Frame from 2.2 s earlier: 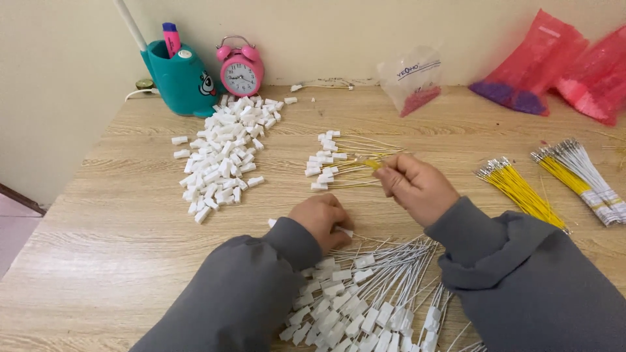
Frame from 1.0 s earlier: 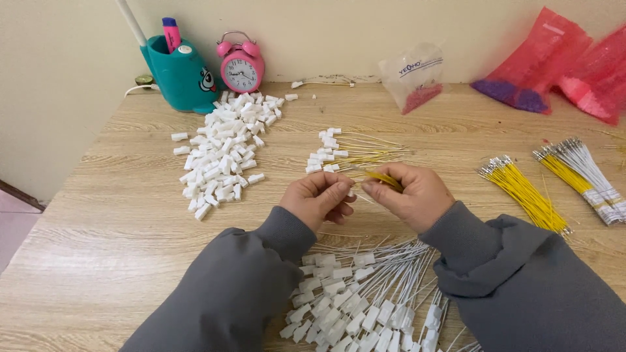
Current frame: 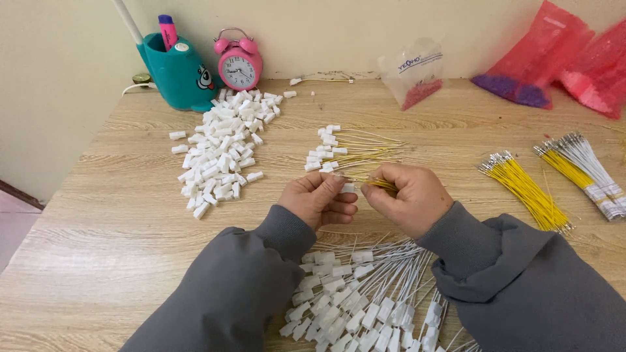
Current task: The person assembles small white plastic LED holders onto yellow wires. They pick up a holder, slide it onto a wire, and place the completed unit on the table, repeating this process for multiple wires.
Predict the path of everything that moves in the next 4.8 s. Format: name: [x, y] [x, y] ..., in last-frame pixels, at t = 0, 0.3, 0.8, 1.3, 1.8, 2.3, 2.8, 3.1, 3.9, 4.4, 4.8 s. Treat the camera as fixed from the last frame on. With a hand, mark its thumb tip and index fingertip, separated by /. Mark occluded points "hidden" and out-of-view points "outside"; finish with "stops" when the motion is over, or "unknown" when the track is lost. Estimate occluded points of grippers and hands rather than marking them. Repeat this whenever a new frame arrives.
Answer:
small bunch of yellow wires: [379, 183] [373, 185] [416, 143] [383, 171] [369, 177] [373, 185] [383, 176] [384, 177] [384, 173] [386, 175] [385, 178]
white LED holder with wire: [348, 188] [350, 191] [324, 181] [324, 191] [324, 191] [324, 191] [324, 191] hidden hidden hidden hidden
white LED holder with wire: hidden hidden hidden hidden [281, 221] [287, 213] [317, 200] [327, 191] [344, 192] [342, 184] [341, 184]
left hand: [342, 175]/[346, 186] [346, 178]/[346, 191] [321, 171]/[322, 175] [318, 155]/[327, 142] [305, 203]/[303, 194] [284, 215]/[286, 208] [320, 195]/[324, 191] [330, 190]/[334, 184] [342, 182]/[346, 186] [334, 175]/[346, 175] [334, 176]/[345, 174]
right hand: [368, 187]/[369, 193] [367, 191]/[362, 192] [411, 143]/[405, 151] [377, 171]/[389, 188] [369, 180]/[365, 180] [364, 189]/[364, 189] [375, 178]/[373, 182] [373, 179]/[370, 176] [368, 174]/[368, 185] [372, 179]/[374, 179] [371, 184]/[373, 184]

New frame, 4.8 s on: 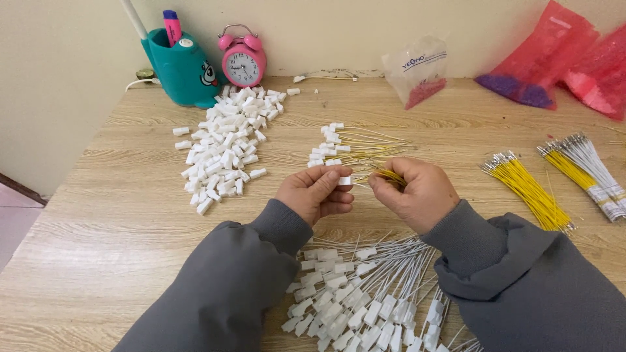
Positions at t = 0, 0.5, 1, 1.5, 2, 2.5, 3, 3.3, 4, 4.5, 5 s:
small bunch of yellow wires: [388, 176] [384, 179] [378, 180] [446, 120] [410, 143] [375, 171] [381, 175] [385, 174] [382, 178] [376, 181] [382, 168]
white LED holder with wire: [344, 181] [346, 183] [350, 183] [320, 189] [318, 193] hidden hidden hidden hidden hidden hidden
white LED holder with wire: [304, 233] [304, 233] [304, 233] [304, 233] [313, 236] [332, 189] [344, 183] [342, 179] [346, 183] [348, 185] [343, 182]
left hand: [337, 173]/[348, 171] [338, 174]/[347, 174] [345, 176]/[349, 177] [327, 187]/[329, 164] [320, 247]/[316, 231] [350, 195]/[346, 182] [346, 179]/[349, 176] [336, 174]/[345, 170] [339, 171]/[348, 173] [344, 174]/[351, 174] [338, 175]/[343, 172]
right hand: [375, 181]/[377, 181] [369, 183]/[370, 182] [363, 185]/[361, 178] [436, 122]/[425, 125] [405, 141]/[403, 153] [375, 173]/[376, 181] [373, 184]/[371, 178] [377, 183]/[374, 177] [376, 181]/[374, 178] [373, 186]/[372, 183] [374, 172]/[370, 170]

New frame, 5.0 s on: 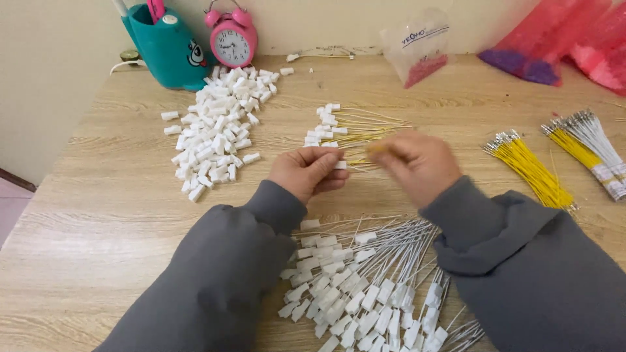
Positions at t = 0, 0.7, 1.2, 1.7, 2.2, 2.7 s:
small bunch of yellow wires: [379, 149] [407, 115] [365, 157] [374, 163] [388, 152] [387, 155]
white LED holder with wire: [339, 164] [309, 171] hidden hidden hidden hidden
white LED holder with wire: [310, 224] [313, 216] [331, 170] [340, 163] [339, 161] [336, 160]
left hand: [335, 157]/[340, 154] [317, 225]/[310, 209] [342, 178]/[339, 165] [346, 168]/[347, 163] [332, 158]/[342, 152] [326, 154]/[341, 152]
right hand: [371, 153]/[368, 151] [403, 120]/[397, 122] [367, 162]/[365, 162] [363, 168]/[362, 169] [372, 167]/[370, 160] [367, 162]/[373, 161]

